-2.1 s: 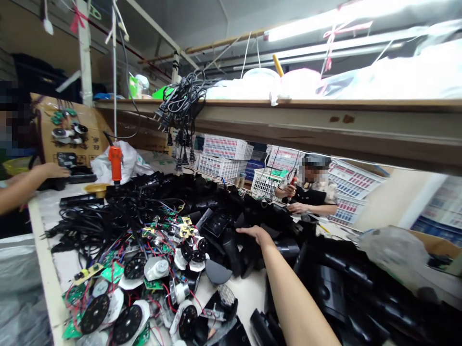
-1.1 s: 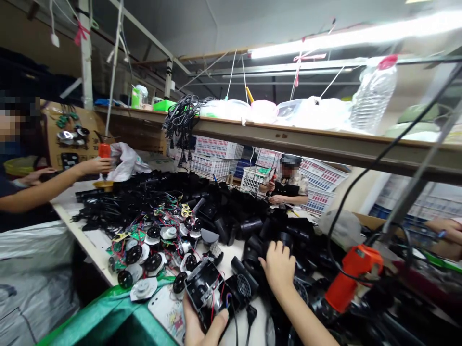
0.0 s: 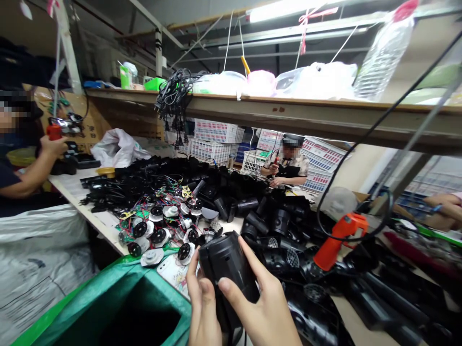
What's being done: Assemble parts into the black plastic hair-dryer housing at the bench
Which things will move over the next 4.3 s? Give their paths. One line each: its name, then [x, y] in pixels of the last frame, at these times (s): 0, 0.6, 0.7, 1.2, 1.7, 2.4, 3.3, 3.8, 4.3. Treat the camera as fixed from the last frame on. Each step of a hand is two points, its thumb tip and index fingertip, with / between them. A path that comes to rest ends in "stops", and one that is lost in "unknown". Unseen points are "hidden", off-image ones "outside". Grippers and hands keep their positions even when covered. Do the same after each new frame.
black housing half with motor, wires and power cord: [207, 267] [210, 269] [210, 269] [210, 269] [208, 271] [207, 269] [269, 295] [265, 293] [253, 290]
black plastic housing cover half: [230, 274] [233, 274] [233, 274] [234, 275] [225, 271] [221, 271] [275, 329] [270, 326] [257, 319]
left hand: [198, 269]/[194, 246] [204, 270]/[196, 253] [204, 271]/[197, 253] [204, 270]/[197, 254] [224, 284]/[197, 251] [221, 272]/[218, 268] [248, 307]/[250, 285] [258, 302]/[256, 310] [238, 286]/[251, 295]
right hand: [222, 276]/[237, 237] [226, 277]/[242, 239] [228, 276]/[243, 240] [228, 277]/[242, 244] [241, 271]/[239, 242] [250, 308]/[241, 306] [320, 315]/[288, 299] [295, 317]/[276, 305] [281, 285]/[267, 287]

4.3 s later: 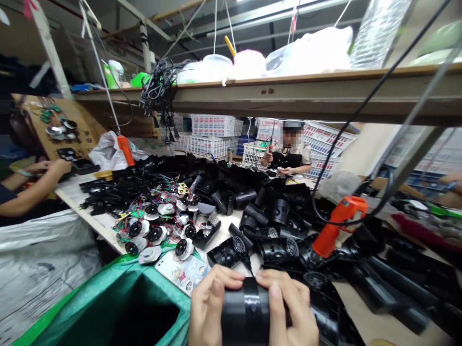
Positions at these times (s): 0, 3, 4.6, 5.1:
black housing half with motor, wires and power cord: [244, 283] hidden [274, 310] [266, 317]
black plastic housing cover half: [245, 312] hidden [275, 301] [266, 304]

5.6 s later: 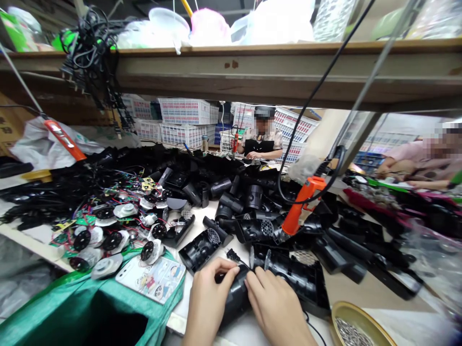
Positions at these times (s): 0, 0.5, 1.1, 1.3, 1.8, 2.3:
left hand: [235, 267]/[239, 272] [237, 266]/[239, 271] [237, 267]/[239, 273] [238, 270]/[240, 275] [238, 267]/[242, 266] [243, 263]/[248, 265]
right hand: [254, 280]/[247, 283] [259, 288]/[253, 294] [261, 289]/[250, 283] [254, 286]/[255, 288] [259, 307]/[252, 287] [257, 307]/[252, 289]

